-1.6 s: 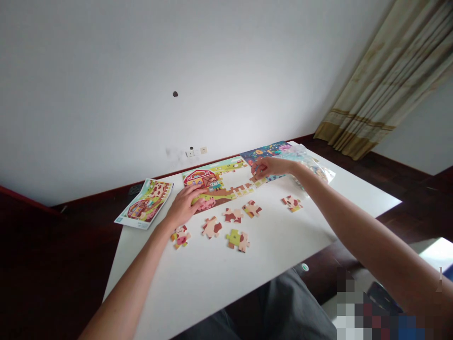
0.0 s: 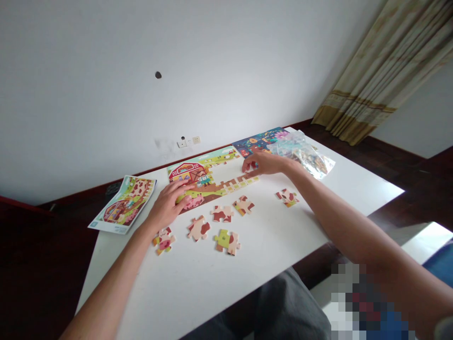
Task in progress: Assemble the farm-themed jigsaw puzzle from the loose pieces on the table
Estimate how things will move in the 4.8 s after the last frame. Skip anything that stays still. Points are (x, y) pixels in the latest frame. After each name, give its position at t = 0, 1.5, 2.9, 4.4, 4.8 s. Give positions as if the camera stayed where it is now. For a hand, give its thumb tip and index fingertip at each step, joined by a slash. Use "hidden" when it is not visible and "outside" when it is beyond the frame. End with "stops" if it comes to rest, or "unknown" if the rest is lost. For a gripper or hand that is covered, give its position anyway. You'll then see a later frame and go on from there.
cow-spotted jigsaw piece with green edge: (287, 197) (287, 197) (287, 197) (246, 160) (244, 163)
right hand: (246, 178)/(245, 174) (240, 179)/(235, 179) (281, 188)/(279, 183) (246, 158)/(241, 155) (244, 159)/(239, 156)

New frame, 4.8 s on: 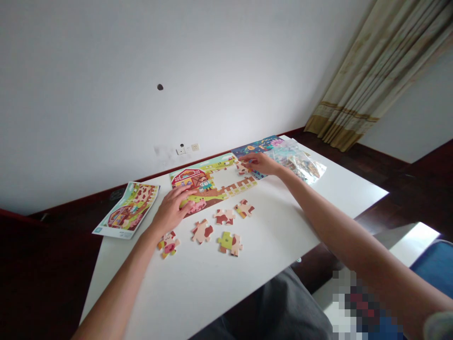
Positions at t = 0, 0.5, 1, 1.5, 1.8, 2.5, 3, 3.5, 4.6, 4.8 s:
right hand: (244, 165)/(238, 162) (246, 169)/(240, 167) (245, 171)/(239, 170) (246, 172)/(239, 172) (246, 173)/(238, 173) (245, 174)/(239, 174) (243, 175)/(238, 175) (245, 171)/(241, 170) (249, 173)/(242, 172) (248, 173)/(245, 169)

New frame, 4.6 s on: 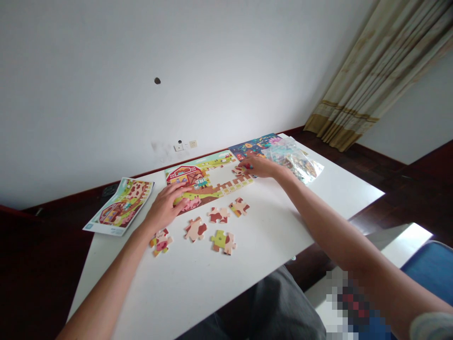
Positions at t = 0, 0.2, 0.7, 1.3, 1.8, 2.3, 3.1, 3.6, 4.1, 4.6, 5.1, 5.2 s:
cow-spotted jigsaw piece with green edge: (241, 170) (242, 169) (260, 201) stops
cream jigsaw piece with brown spots: (239, 207) (239, 207) (239, 207) (239, 207) (239, 207) (232, 204) (239, 169) stops
right hand: (245, 171)/(238, 170) (244, 171)/(242, 166) (252, 190)/(246, 188) (242, 212)/(233, 211) (234, 213)/(233, 197) (234, 211)/(232, 207) (241, 165)/(239, 164) (242, 167)/(239, 166) stops

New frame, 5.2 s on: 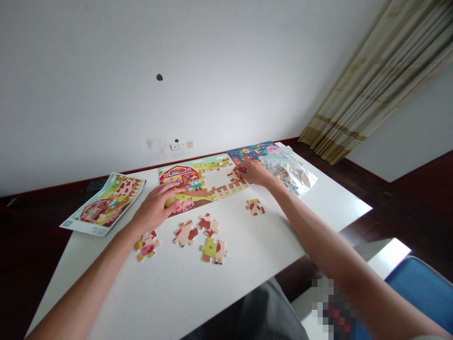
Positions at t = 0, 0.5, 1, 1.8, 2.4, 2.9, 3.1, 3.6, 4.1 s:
cow-spotted jigsaw piece with green edge: (255, 207) (255, 207) (251, 208) (236, 226) stops
right hand: (240, 173)/(235, 172) (245, 182)/(240, 180) (252, 217)/(252, 203) (219, 221)/(219, 217) (214, 234)/(202, 219) (213, 231)/(207, 219) (210, 219)/(206, 216) (211, 205)/(209, 204) (219, 229)/(207, 212)

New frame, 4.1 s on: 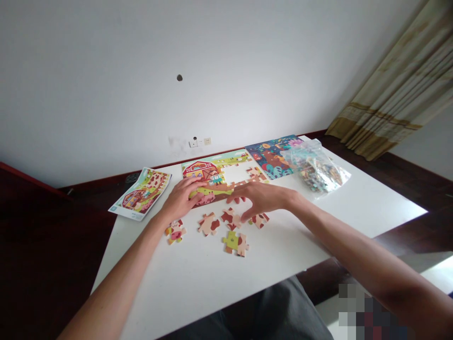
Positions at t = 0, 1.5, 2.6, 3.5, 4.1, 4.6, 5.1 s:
cow-spotted jigsaw piece with green edge: (259, 219) (256, 213) (251, 170) (253, 198) (255, 217) stops
pink and yellow jigsaw piece: (176, 231) (176, 231) (176, 231) (176, 231) (176, 231) (176, 231) (182, 246)
right hand: (241, 221)/(228, 205) (261, 228)/(250, 213) (246, 175)/(245, 174) (241, 261)/(230, 243) (224, 202)/(221, 202) (183, 243)/(180, 233) (187, 246)/(178, 237)

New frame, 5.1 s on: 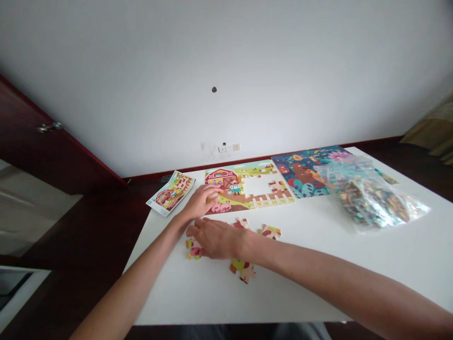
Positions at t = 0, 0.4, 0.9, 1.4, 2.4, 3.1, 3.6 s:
pink and yellow jigsaw piece: (194, 248) (217, 236) (265, 168) (251, 179) (246, 181) (244, 181) (242, 183)
left hand: (219, 197)/(224, 194) (226, 194)/(222, 194) (226, 190)/(223, 190) (227, 191)/(225, 187) (227, 191)/(225, 186) (224, 184)/(224, 184) (222, 185)/(223, 185)
right hand: (199, 249)/(193, 239) (226, 232)/(222, 234) (267, 170)/(263, 168) (254, 175)/(246, 174) (249, 187)/(247, 178) (243, 183)/(240, 180) (246, 192)/(235, 186)

